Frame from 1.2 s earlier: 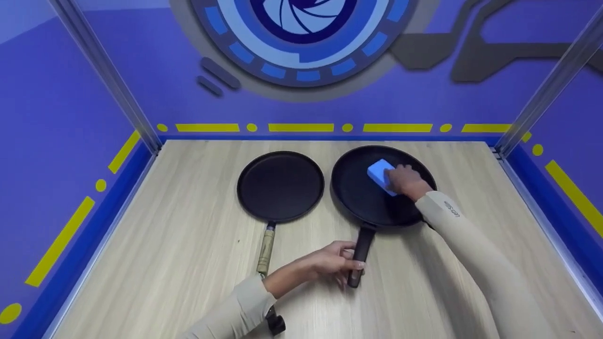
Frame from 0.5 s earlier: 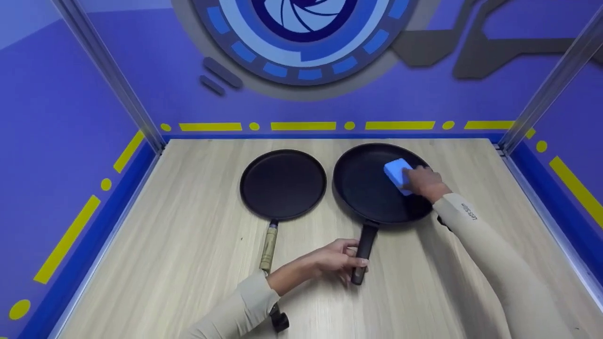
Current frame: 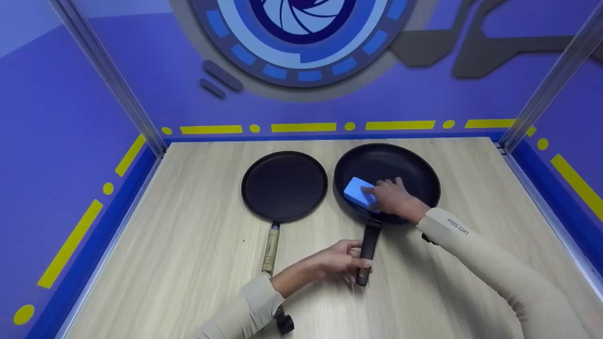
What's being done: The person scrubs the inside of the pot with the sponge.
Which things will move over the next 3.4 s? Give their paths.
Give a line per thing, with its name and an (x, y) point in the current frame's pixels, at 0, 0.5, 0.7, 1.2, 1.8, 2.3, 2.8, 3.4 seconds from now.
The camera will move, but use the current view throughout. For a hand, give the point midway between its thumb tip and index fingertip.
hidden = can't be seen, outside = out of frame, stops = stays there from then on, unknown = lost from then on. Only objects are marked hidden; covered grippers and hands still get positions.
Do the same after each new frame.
blue sponge: (362, 193) (397, 182) (389, 187) (382, 197) (381, 200) (366, 201) (376, 199) hidden
right hand: (370, 201) (407, 193) (399, 200) (393, 203) (392, 209) (379, 208) (385, 209) unknown

